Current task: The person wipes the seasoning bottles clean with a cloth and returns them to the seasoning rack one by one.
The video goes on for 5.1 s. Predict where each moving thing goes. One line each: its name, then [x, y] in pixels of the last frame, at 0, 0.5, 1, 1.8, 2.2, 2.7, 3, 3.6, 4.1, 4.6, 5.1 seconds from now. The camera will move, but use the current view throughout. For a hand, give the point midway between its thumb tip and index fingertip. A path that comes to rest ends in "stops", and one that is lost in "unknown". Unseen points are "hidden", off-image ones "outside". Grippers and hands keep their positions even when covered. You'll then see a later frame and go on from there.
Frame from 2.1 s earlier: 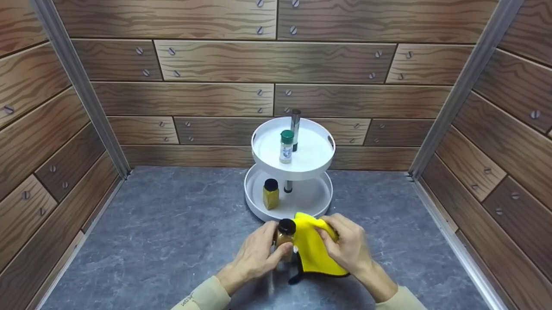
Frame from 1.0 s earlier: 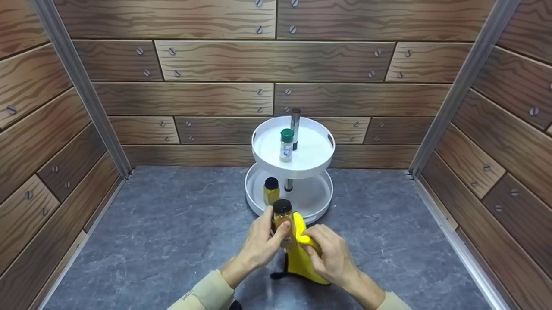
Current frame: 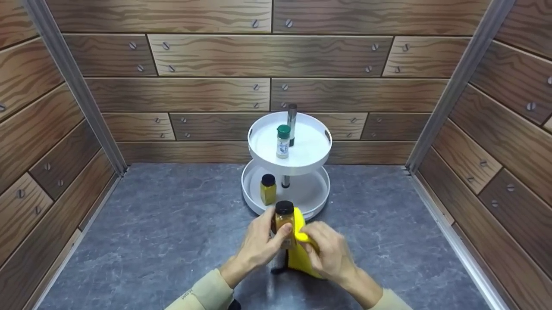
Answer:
brown seasoning bottle with black cap: [285, 220] [285, 218] [283, 227] [274, 220] [271, 223] [263, 229] [261, 236] stops
left hand: [296, 220] [295, 219] [294, 228] [287, 222] [283, 225] [273, 233] [271, 239] [270, 246] [271, 239] [273, 242] [277, 238]
right hand: [310, 238] [310, 234] [306, 228] [305, 246] [309, 235] [315, 224] [318, 222] [320, 224] [320, 225] stops

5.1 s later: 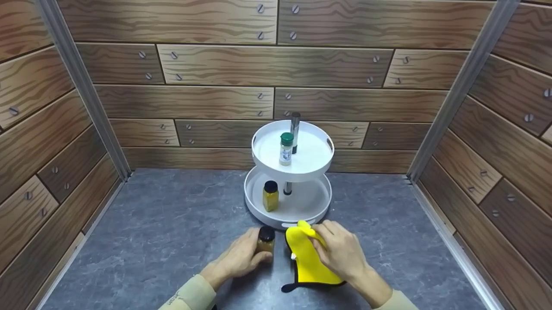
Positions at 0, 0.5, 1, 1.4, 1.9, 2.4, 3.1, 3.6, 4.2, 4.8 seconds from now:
brown seasoning bottle with black cap: [266, 242] [283, 238] [283, 233] [280, 225] [284, 230] [285, 234] [284, 234] [282, 233] [274, 219] [274, 217]
yellow cloth with black trim: [309, 257] [306, 255] [299, 243] [296, 249] [299, 259] [300, 248] [299, 259] [297, 250] [294, 259] [294, 262]
left hand: [279, 244] [293, 241] [294, 237] [292, 229] [295, 233] [296, 238] [295, 238] [293, 237] [287, 222] [288, 217]
right hand: [319, 235] [311, 234] [305, 238] [305, 252] [309, 241] [308, 238] [309, 239] [306, 239] [306, 243] [304, 236]

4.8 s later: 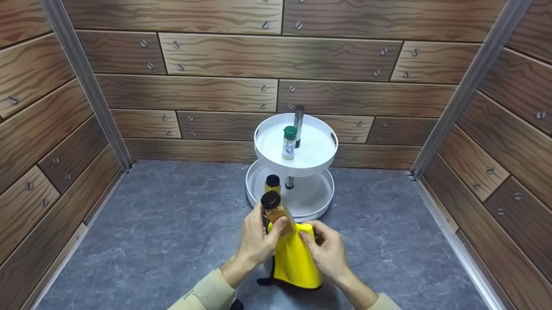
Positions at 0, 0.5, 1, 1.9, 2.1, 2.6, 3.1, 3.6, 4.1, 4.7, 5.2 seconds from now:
brown seasoning bottle with black cap: [276, 212] [276, 217] [276, 218] [279, 221] [279, 222] [284, 223] [278, 223] [278, 222] [281, 221] [286, 218] [291, 208]
yellow cloth with black trim: [295, 257] [291, 261] [296, 258] [300, 264] [302, 264] [300, 267] [321, 258] [334, 256] [346, 251] stops
left hand: [291, 212] [290, 215] [289, 217] [293, 221] [293, 222] [296, 223] [293, 222] [291, 220] [294, 224] [298, 218] [301, 211]
right hand: [306, 231] [303, 232] [307, 230] [309, 236] [311, 236] [307, 238] [329, 234] [352, 233] [369, 229] [379, 233] [363, 226]

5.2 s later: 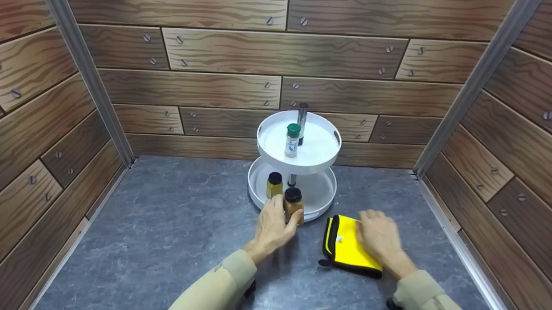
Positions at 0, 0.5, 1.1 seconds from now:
brown seasoning bottle with black cap: [293, 206] [300, 194] [307, 188]
left hand: [303, 209] [307, 198] [312, 192]
right hand: [365, 224] [328, 215] [326, 211]

